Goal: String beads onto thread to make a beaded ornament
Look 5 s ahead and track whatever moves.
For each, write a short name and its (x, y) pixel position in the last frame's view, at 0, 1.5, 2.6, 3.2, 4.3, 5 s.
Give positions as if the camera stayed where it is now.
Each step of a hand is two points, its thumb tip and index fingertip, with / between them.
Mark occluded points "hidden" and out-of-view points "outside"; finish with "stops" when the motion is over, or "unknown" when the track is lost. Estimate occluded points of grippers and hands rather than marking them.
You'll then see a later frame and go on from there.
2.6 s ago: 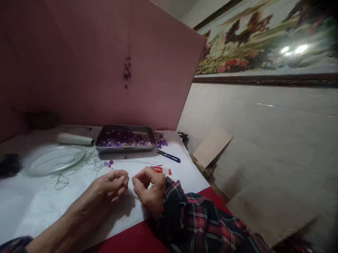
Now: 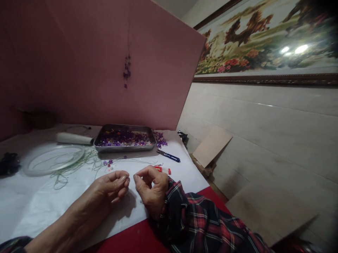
small clear bead cluster on thin thread: (129, 179) (129, 179) (129, 179) (130, 181) (130, 189) (131, 189)
left hand: (131, 178)/(128, 181) (129, 179)/(127, 176) (131, 178)/(127, 178) (132, 177)/(127, 186) (122, 175)/(121, 169) (126, 171)/(126, 177)
right hand: (136, 177)/(135, 184) (136, 179)/(137, 187) (134, 178)/(134, 187) (131, 180)/(133, 188) (137, 169)/(138, 174) (141, 164)/(143, 167)

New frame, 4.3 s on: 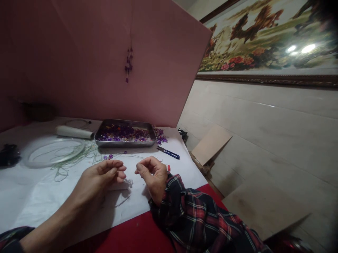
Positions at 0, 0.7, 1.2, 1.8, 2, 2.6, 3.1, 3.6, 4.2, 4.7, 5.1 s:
small clear bead cluster on thin thread: (129, 183) (131, 184) (131, 182) (132, 182) (131, 180) (130, 176) (129, 170) (123, 170) (131, 173) (128, 171) (127, 171)
left hand: (122, 169)/(121, 164) (126, 166)/(126, 171) (128, 166)/(125, 170) (134, 171)/(131, 175) (134, 170)/(132, 172) (132, 178)/(132, 169) (131, 172)/(130, 164) (127, 170)/(126, 164) (132, 172)/(129, 171) (129, 173)/(126, 167) (129, 171)/(126, 168)
right hand: (138, 164)/(138, 169) (141, 160)/(143, 162) (137, 166)/(139, 166) (138, 160)/(140, 166) (142, 156)/(144, 163) (145, 154)/(149, 161) (144, 155)/(143, 159) (124, 186)/(114, 193) (138, 168)/(132, 174) (135, 171)/(131, 177) (138, 171)/(134, 177)

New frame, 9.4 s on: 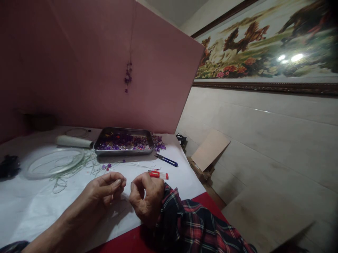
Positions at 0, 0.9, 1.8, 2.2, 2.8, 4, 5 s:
left hand: (125, 181)/(123, 181) (126, 181)/(124, 180) (125, 181)/(123, 182) (127, 183)/(125, 180) (127, 183)/(125, 174) stops

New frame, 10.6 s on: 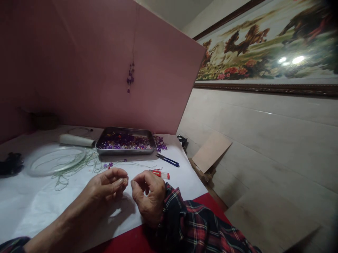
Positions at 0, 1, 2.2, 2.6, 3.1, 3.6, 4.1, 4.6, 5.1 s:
left hand: (127, 180)/(125, 175) (130, 181)/(128, 179) (129, 182)/(128, 182) stops

